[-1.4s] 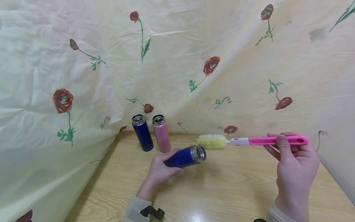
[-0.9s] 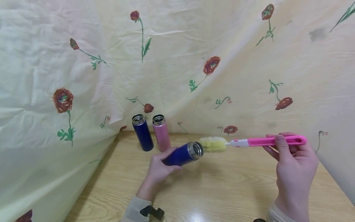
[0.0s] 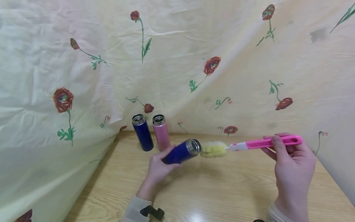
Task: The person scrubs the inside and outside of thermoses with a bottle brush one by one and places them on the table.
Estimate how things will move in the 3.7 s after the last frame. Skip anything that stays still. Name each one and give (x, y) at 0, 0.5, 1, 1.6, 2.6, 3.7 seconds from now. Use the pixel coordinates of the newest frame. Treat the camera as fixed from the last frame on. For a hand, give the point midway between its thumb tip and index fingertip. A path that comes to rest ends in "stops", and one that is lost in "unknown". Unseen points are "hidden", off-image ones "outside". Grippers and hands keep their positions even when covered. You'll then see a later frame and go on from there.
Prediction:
blue thermos: (181, 152) (182, 153) (183, 153) (184, 154) (184, 157) (186, 158)
bottle brush with pink handle and yellow sponge: (250, 145) (249, 148) (249, 151) (247, 152) (245, 148) (244, 141)

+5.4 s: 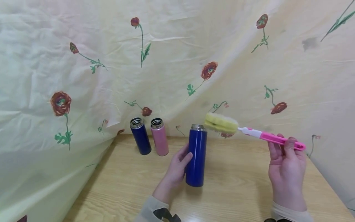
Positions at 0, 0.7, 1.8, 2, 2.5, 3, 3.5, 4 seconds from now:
blue thermos: (196, 156) (196, 156) (197, 157) (197, 157) (196, 156) (194, 155) (192, 154) (190, 150)
bottle brush with pink handle and yellow sponge: (255, 133) (239, 137) (241, 136) (242, 136) (239, 137) (236, 141) (234, 143) (230, 151)
right hand: (296, 139) (277, 137) (278, 138) (278, 138) (274, 137) (270, 138) (266, 138) (259, 142)

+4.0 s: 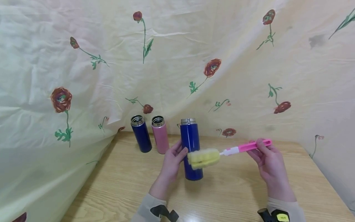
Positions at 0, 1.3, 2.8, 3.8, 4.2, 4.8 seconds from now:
blue thermos: (191, 149) (197, 155) (197, 156) (194, 153) (193, 151) (192, 150)
bottle brush with pink handle and yellow sponge: (232, 150) hidden (244, 137) (238, 145) (235, 151) (232, 161)
left hand: (193, 143) (198, 146) (200, 148) (195, 145) stops

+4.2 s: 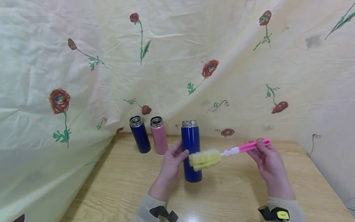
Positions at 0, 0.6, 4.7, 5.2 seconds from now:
bottle brush with pink handle and yellow sponge: (233, 151) (230, 161) hidden hidden
right hand: (263, 142) (256, 145) unknown

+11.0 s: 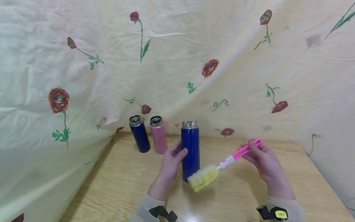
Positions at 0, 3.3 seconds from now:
bottle brush with pink handle and yellow sponge: (227, 161) (231, 153)
right hand: (253, 145) (261, 142)

